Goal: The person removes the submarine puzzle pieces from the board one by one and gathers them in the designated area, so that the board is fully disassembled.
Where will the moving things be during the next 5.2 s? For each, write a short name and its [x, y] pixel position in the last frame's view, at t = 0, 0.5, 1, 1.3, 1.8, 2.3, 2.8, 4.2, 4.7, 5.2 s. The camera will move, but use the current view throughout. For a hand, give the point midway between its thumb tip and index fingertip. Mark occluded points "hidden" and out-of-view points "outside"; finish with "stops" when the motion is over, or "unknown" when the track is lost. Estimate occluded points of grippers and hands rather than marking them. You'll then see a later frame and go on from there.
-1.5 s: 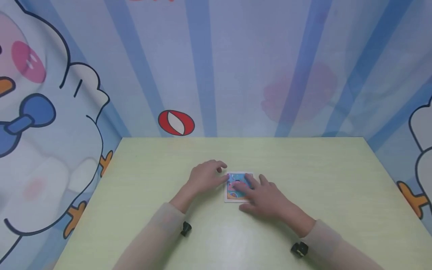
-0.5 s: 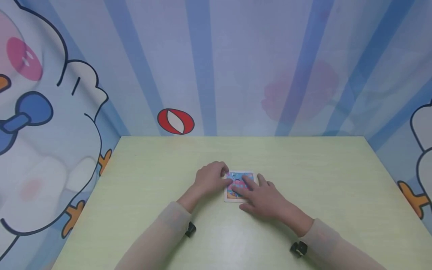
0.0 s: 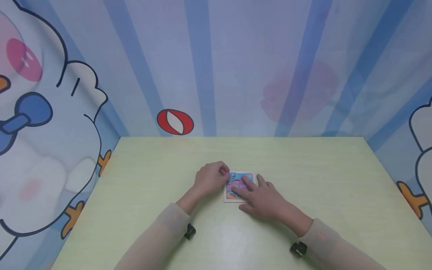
blue corner puzzle piece with pink mark: [230, 176] [220, 176] [191, 173] [183, 172] [181, 174] [182, 174] hidden [181, 174] stops
left hand: [227, 170] [217, 169] [190, 165] [182, 166] [181, 167] [184, 165] [207, 164] [231, 174] stops

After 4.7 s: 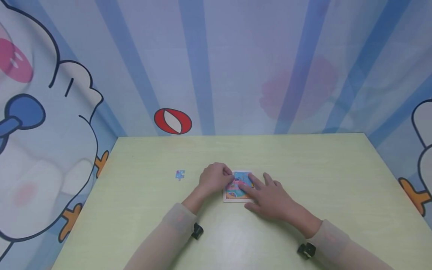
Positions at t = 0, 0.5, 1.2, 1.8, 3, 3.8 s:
blue edge puzzle piece with two tabs: [239, 175] [239, 175] [239, 175] [239, 175] [199, 170] [195, 173]
left hand: [231, 173] [232, 171] [231, 172] [231, 171] [194, 166] [189, 169]

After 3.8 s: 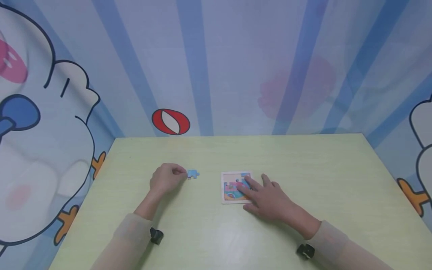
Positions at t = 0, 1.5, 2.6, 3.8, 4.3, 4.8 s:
blue corner puzzle piece: [246, 175] [246, 175] [248, 177] [214, 166] [209, 172] [209, 173]
left hand: [187, 170] [237, 175] [241, 175] [211, 164] [205, 170] [205, 171]
right hand: [239, 190] [242, 202] stops

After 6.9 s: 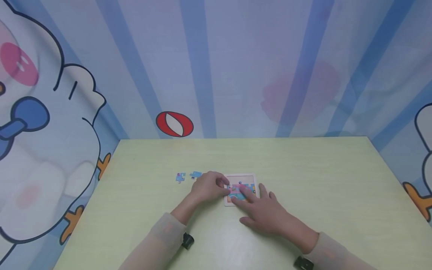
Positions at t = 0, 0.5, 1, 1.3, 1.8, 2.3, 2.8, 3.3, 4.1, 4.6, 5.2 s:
pink and blue edge puzzle piece: [232, 189] [231, 188] [232, 187] [233, 188] [213, 184] [185, 186] [179, 191] stops
left hand: [228, 184] [228, 183] [227, 182] [228, 180] [210, 176] [183, 179] [179, 183] [177, 182] [212, 176] [234, 180] [237, 184]

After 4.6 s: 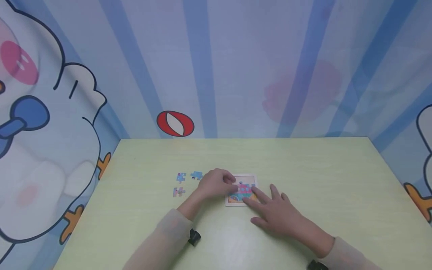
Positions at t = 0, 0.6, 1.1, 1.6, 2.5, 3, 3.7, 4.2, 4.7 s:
pink puzzle piece with two tabs: [242, 188] [243, 188] [243, 188] [243, 188] [237, 187] [217, 188] [195, 190] stops
left hand: [234, 180] [238, 184] [238, 184] [237, 183] [233, 178] [214, 180] [195, 182] [193, 180] [207, 176]

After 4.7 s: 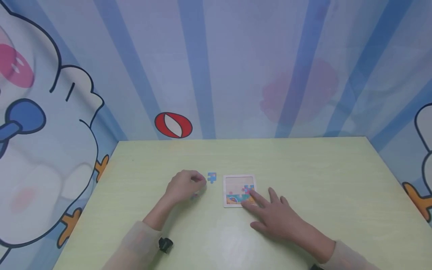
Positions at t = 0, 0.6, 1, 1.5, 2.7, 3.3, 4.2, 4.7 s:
multicolored edge puzzle piece: [248, 189] [248, 189] [248, 189] [250, 189] [251, 190] [239, 184] [212, 193] [212, 193]
left hand: [205, 178] [232, 177] [242, 182] [245, 183] [245, 182] [233, 177] [210, 184] [210, 183]

